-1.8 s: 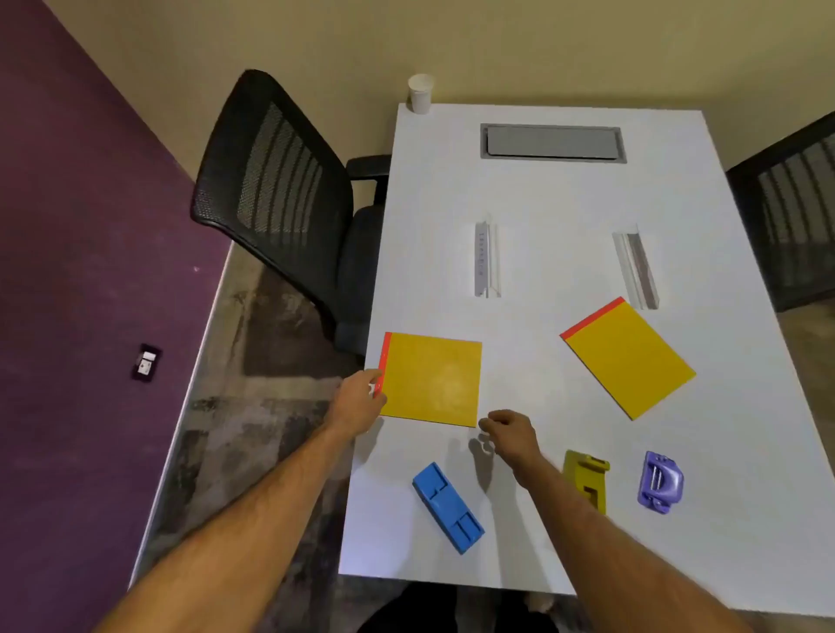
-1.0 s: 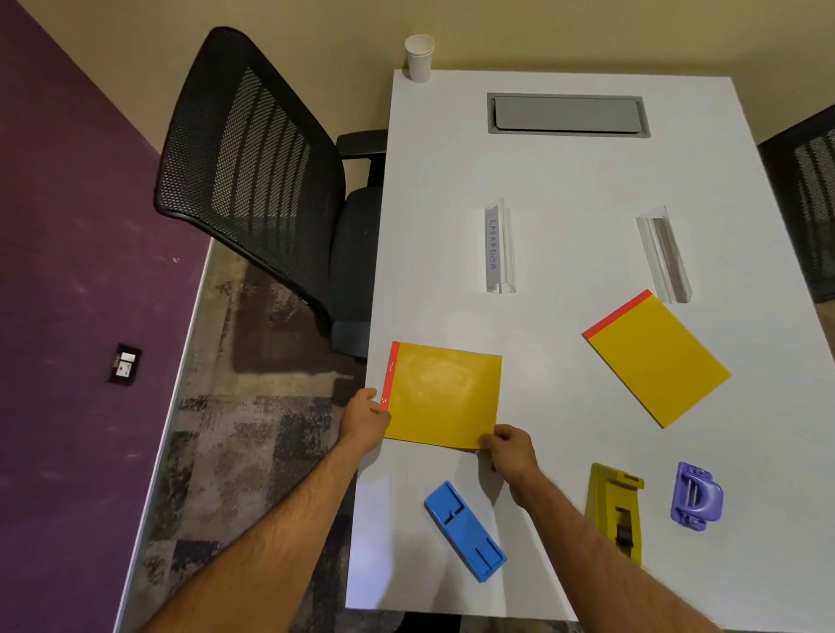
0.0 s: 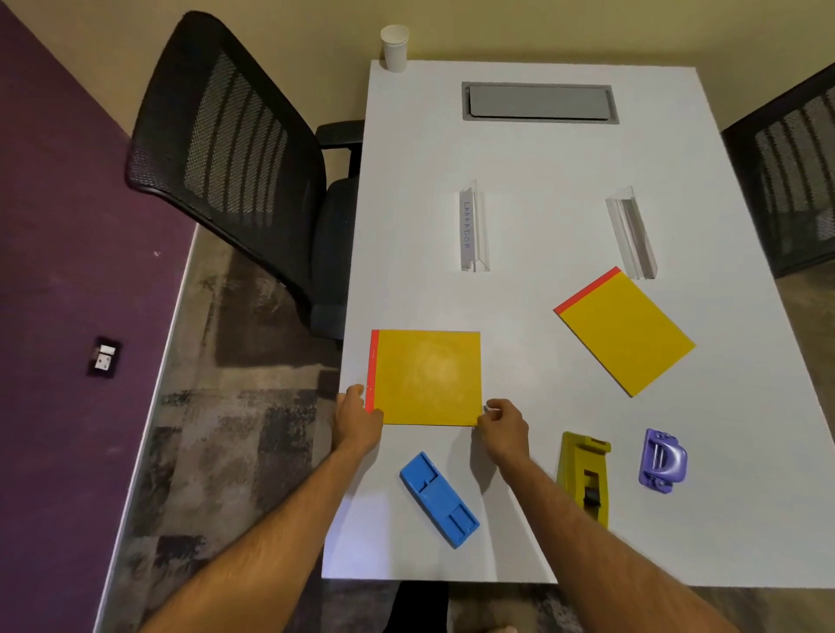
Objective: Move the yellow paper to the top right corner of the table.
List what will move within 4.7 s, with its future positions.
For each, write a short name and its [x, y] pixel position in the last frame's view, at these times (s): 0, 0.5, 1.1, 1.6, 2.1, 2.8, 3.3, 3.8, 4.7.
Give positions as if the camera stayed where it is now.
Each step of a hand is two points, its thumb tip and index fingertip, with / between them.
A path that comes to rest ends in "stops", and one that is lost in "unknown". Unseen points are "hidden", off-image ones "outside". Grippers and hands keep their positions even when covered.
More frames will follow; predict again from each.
yellow paper pad with red strip: [425, 377] [425, 376] [490, 435] outside outside outside outside outside outside
left hand: [375, 410]/[361, 388] [372, 401]/[374, 393] [406, 468]/[413, 450] outside outside outside outside outside outside
right hand: [489, 418]/[491, 407] [479, 423]/[476, 415] [592, 489]/[591, 469] outside outside outside outside outside outside

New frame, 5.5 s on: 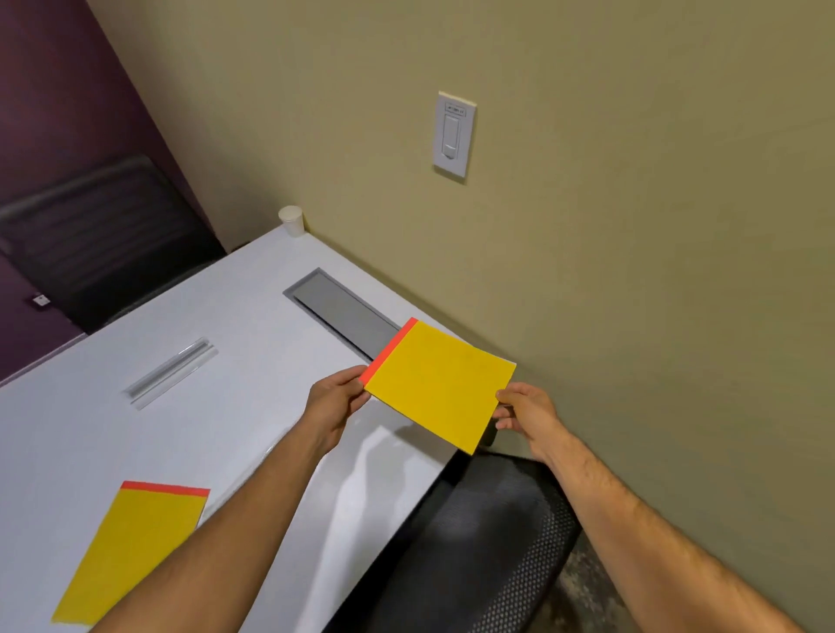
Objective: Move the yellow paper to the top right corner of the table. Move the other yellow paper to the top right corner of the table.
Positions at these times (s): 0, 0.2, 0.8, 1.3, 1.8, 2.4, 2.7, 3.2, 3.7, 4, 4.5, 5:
yellow paper pad with red strip: [438, 384] [440, 367] [451, 367] [454, 361] stops
left hand: [362, 384]/[368, 371] [372, 367]/[378, 356] [396, 357]/[401, 351] [396, 354]/[403, 346] [400, 356]/[404, 347] [386, 386]/[380, 372] [337, 443]/[325, 420] outside/[184, 625] outside outside outside outside
right hand: [495, 397]/[496, 393] [490, 383]/[492, 379] [491, 377]/[490, 374] [491, 375]/[493, 375] [491, 378]/[492, 378] [433, 389]/[436, 373] [379, 436]/[383, 401] [283, 599]/[275, 520] outside outside outside [94, 603]/[109, 583]

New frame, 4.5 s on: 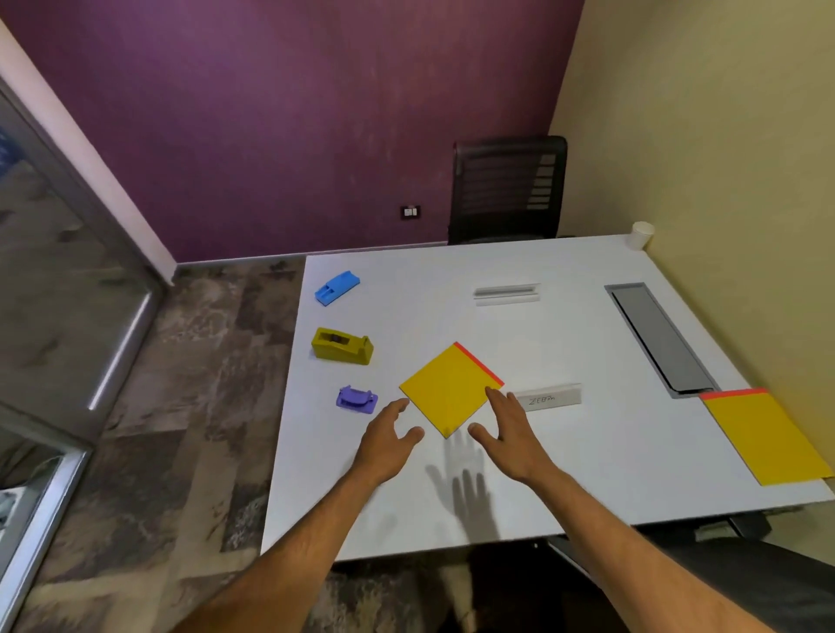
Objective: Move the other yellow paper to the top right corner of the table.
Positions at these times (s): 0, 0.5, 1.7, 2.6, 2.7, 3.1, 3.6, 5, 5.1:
yellow paper pad with red strip: [450, 388] [450, 388] [451, 398] [459, 361] [460, 354] [465, 344] [511, 353] [760, 429] [771, 430]
left hand: [419, 431]/[405, 404] [417, 394]/[412, 380] [422, 396]/[415, 373] [419, 352]/[407, 330] [418, 339]/[407, 317] [434, 301]/[433, 285] [476, 309]/[481, 304] [709, 386]/[708, 380] [726, 389]/[722, 377]
right hand: [472, 425]/[490, 390] [490, 386]/[490, 384] [490, 385]/[497, 377] [487, 339]/[488, 341] [489, 332]/[490, 334] [501, 316]/[501, 319] [577, 338]/[584, 328] outside outside

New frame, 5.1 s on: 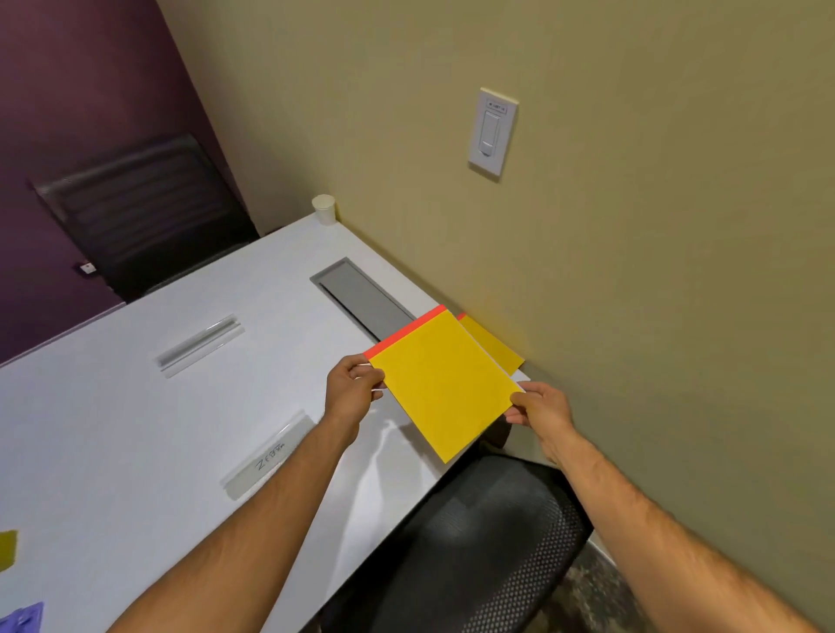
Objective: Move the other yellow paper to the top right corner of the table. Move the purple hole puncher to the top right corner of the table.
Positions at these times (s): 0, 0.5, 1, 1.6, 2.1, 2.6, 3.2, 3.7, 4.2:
yellow paper pad with red strip: [444, 381] [469, 359] [474, 358] [473, 359] [473, 357] [466, 356] stops
left hand: [382, 378]/[376, 367] [417, 362]/[412, 351] [431, 361]/[427, 353] [432, 358]/[428, 353] [443, 357]/[435, 360] [448, 370]/[433, 359] [348, 473]/[323, 450] outside outside
right hand: [515, 400]/[519, 388] [524, 374]/[528, 367] [519, 374]/[519, 367] [513, 375]/[515, 371] [513, 375]/[508, 365] [503, 373]/[503, 365] [373, 462]/[367, 424] outside outside

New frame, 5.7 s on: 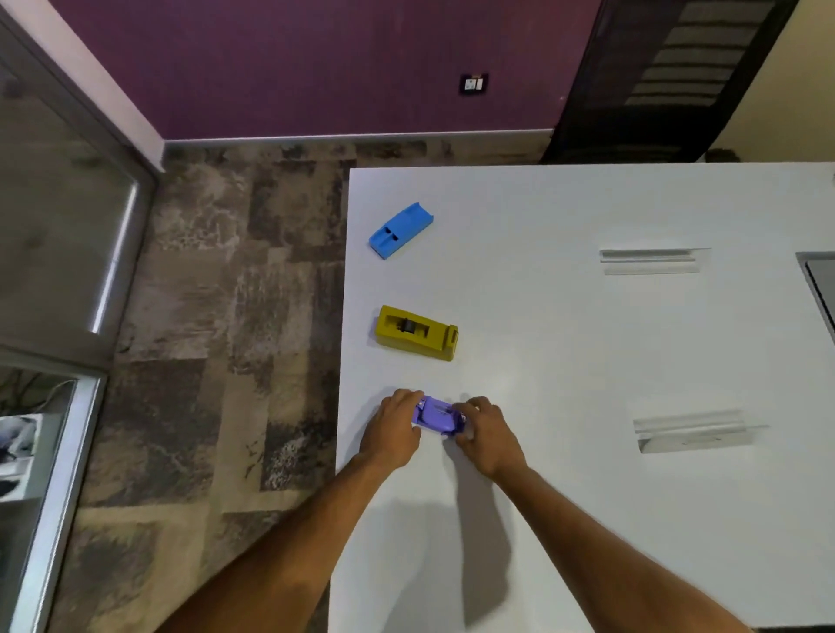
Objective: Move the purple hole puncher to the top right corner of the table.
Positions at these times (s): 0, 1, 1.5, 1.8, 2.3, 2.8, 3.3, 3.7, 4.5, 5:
purple hole puncher: [440, 416] [505, 437] [661, 570] outside outside outside outside outside outside outside
left hand: [415, 427]/[417, 393] [484, 448]/[480, 414] [696, 614]/[684, 579] outside outside outside outside outside outside outside
right hand: [456, 439]/[452, 414] [526, 462]/[524, 451] outside/[736, 627] outside outside outside outside outside outside outside

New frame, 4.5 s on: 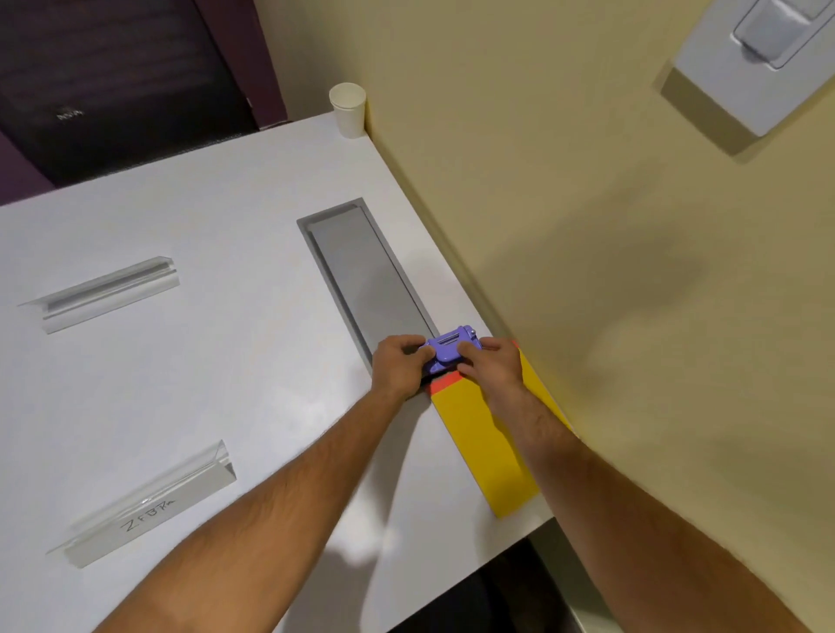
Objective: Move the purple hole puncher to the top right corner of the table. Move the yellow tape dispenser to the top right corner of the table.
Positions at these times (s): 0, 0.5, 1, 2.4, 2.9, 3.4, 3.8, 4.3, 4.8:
left hand: [427, 348]/[421, 340] [431, 347]/[429, 341] [441, 376]/[431, 355] unknown
right hand: [458, 349]/[470, 346] [465, 346]/[474, 337] [467, 381]/[473, 350] unknown

